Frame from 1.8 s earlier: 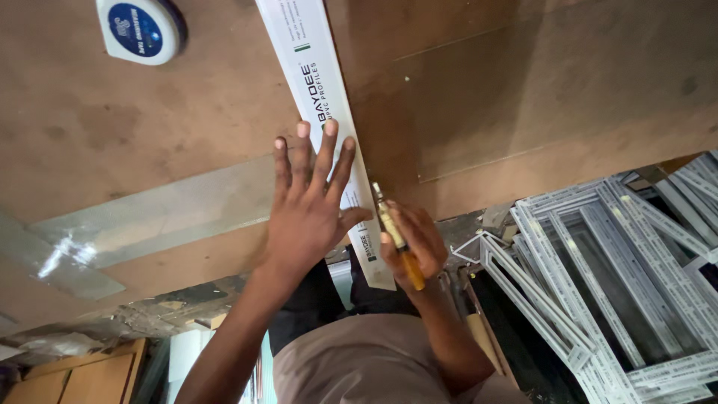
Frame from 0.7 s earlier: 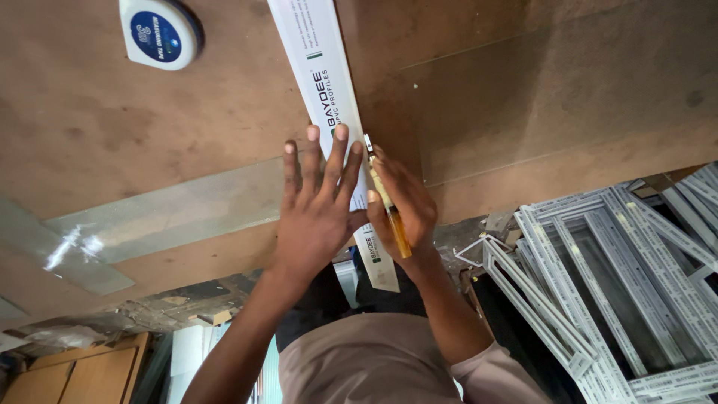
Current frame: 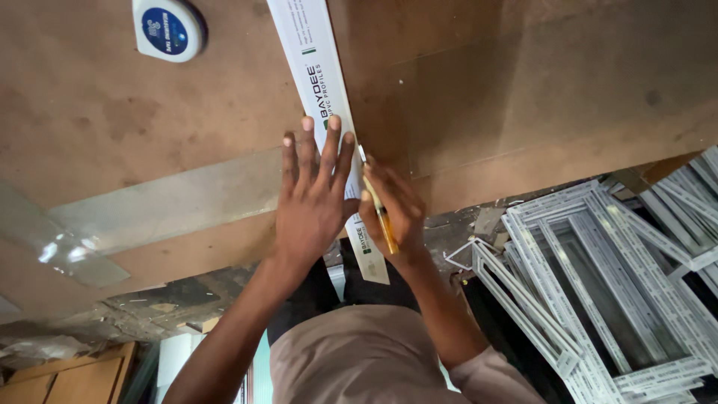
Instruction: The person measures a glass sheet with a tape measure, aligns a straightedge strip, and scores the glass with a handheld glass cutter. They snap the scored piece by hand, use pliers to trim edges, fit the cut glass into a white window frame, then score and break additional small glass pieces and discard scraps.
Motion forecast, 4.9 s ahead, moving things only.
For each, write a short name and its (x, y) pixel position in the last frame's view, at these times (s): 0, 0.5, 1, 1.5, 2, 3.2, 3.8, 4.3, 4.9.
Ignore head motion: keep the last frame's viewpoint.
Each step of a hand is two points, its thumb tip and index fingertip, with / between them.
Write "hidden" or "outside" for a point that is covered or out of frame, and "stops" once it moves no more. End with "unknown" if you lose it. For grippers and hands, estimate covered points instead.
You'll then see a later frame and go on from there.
white PVC straightedge strip: (322, 95) (322, 95) (383, 86) outside stops
yellow-handled glass cutter: (378, 202) (395, 242) (410, 228) (472, 113) (339, 114) stops
textured glass strip: (204, 195) (204, 195) (215, 206) (241, 199) (257, 192) (267, 188) stops
red-handled pliers: hidden hidden hidden hidden outside (378, 299) hidden hidden (331, 212)
left hand: (363, 204)/(347, 134) (367, 210)/(350, 127) (334, 160)/(303, 116) (361, 223)/(371, 190) (311, 231)/(302, 187) (243, 267)/(225, 267) (148, 284)/(147, 286) unknown
right hand: (367, 189)/(368, 165) (379, 230)/(386, 208) (383, 218)/(408, 214) (485, 86)/(466, 70) outside (393, 289)/(378, 284) (273, 220)/(275, 217) (293, 244)/(295, 244) (330, 213)/(324, 198)

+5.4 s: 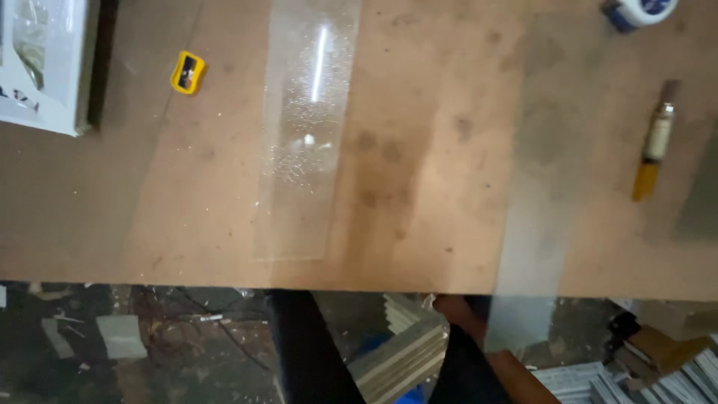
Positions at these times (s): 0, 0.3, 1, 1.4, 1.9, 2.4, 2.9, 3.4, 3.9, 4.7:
textured glass strip: (544, 185) (544, 185) (544, 185) (544, 185) (544, 185) (544, 185) (500, 219) (499, 211) (499, 210) (507, 206)
red-handled pliers: (418, 273) (409, 261) (392, 235) (428, 287) (436, 298) (459, 327) (457, 354) (454, 344) (465, 354) (458, 355)
small stack of white PVC frames: (398, 353) (393, 321) hidden hidden hidden hidden hidden hidden hidden hidden
left hand: (288, 240)/(287, 242) (296, 243)/(296, 246) (291, 257)/(292, 259) (270, 255)/(269, 256) (359, 362)/(354, 345) (533, 321)/(591, 277) (540, 299)/(583, 253) stops
right hand: (425, 293)/(425, 274) (433, 271)/(435, 253) (393, 254)/(390, 238) (426, 315)/(421, 305) (430, 327)/(429, 289) (468, 328)/(445, 318) (469, 363)/(449, 351) (465, 354)/(448, 343) (470, 366)/(455, 349) (459, 366)/(444, 360)

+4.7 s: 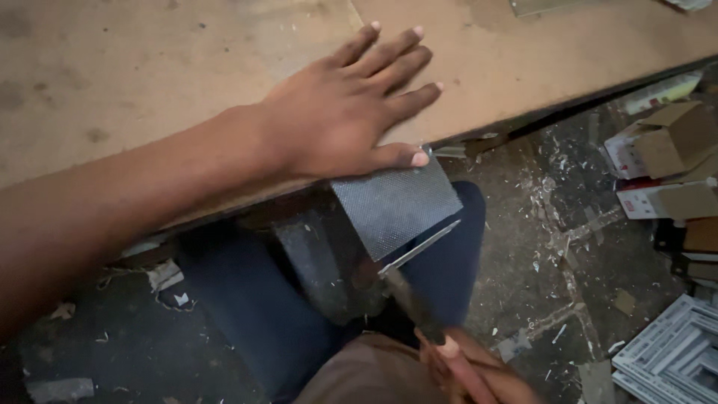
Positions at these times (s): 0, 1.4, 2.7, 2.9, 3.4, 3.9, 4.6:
textured glass strip: (337, 101) (321, 71) (318, 68) stops
red-handled pliers: (443, 342) (492, 298) (489, 295) (489, 295) (476, 294) (475, 291) (476, 265)
thin glass sliver: (421, 247) (473, 90) stops
right hand: (451, 357)/(434, 363) (528, 367)/(493, 295) (521, 353)/(491, 334) (519, 345)/(512, 368) (520, 380)/(468, 323) (507, 369)/(472, 330) (501, 333)/(468, 301)

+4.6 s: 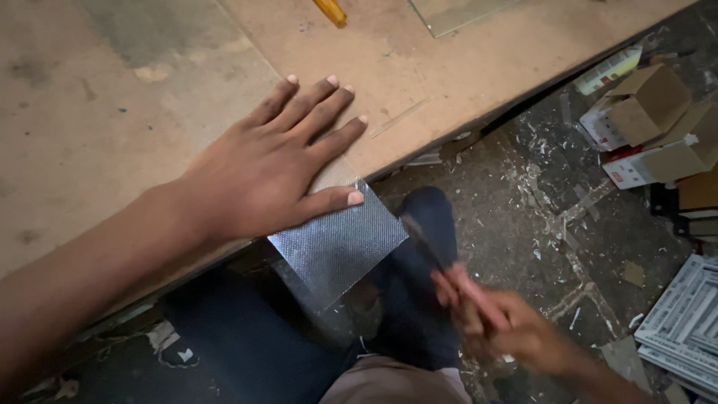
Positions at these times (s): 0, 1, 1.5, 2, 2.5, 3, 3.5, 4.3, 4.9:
textured glass strip: (236, 126) (241, 128) (221, 139) (217, 143) (203, 147) (211, 148) (214, 139) (201, 155) (211, 147)
red-handled pliers: (454, 275) (461, 303) (459, 305) (463, 304) (486, 306) (472, 307) (466, 305) (489, 271) (470, 283)
left hand: (357, 198)/(355, 115) (354, 195)/(354, 114) (356, 195)/(354, 113) (356, 194)/(354, 112) (355, 195)/(355, 112) (355, 191)/(355, 111) (355, 194)/(355, 112) (353, 176)/(358, 105) (351, 181)/(356, 110)
right hand: (488, 342)/(454, 313) (509, 378)/(462, 307) (508, 387)/(451, 308) (510, 389)/(458, 323) outside/(501, 339) (528, 388)/(468, 316) (519, 380)/(464, 312) (550, 340)/(492, 289) (528, 350)/(465, 290)

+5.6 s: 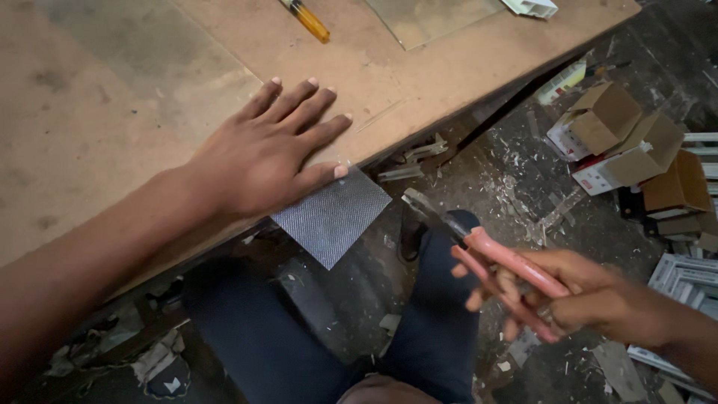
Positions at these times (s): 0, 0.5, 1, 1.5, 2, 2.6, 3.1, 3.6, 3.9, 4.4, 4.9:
textured glass strip: (230, 107) (228, 110) (228, 106) (228, 104) (235, 123) (235, 123) (235, 123) (235, 123) (235, 123) (235, 123) (214, 101)
red-handled pliers: (477, 245) (459, 242) (465, 239) (504, 176) (428, 65) (418, 62) stops
left hand: (339, 170)/(344, 110) (338, 170)/(341, 110) (336, 168)/(342, 108) (334, 166)/(338, 112) (359, 113)/(353, 103) (210, 247)/(192, 243) (120, 322)/(117, 316) (313, 246)/(325, 252) (270, 283)/(314, 266) (245, 232)/(292, 213) (293, 208)/(289, 185)
right hand: (534, 303)/(476, 250) (522, 301)/(458, 258) (537, 304)/(476, 267) (534, 243)/(501, 205) (458, 93)/(452, 83) (445, 95)/(448, 69) (357, 269)/(350, 252) (317, 248)/(308, 243) (340, 247)/(342, 254) (449, 194)/(451, 216) (140, 15)/(182, 54)

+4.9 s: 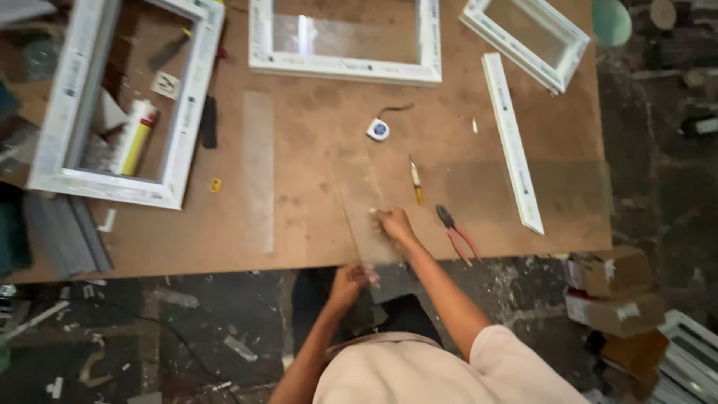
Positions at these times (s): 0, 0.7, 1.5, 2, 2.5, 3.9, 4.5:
textured glass strip: (368, 213) (450, 208) (430, 210) (396, 103) (376, 70) (372, 68) (371, 67)
white rectangular window frame: (346, 30) (346, 30) (341, 37) (367, 47) (363, 51) (355, 56) (356, 57)
left hand: (375, 274)/(377, 264) (325, 144)/(327, 140) outside (360, 17)/outside (375, 24)/(375, 7) (367, 26)/(366, 10) (369, 28)/(369, 11)
right hand: (366, 205)/(370, 214) (475, 229)/(482, 235) (451, 213)/(448, 204) (413, 112)/(409, 94) (381, 60)/(373, 49) stops

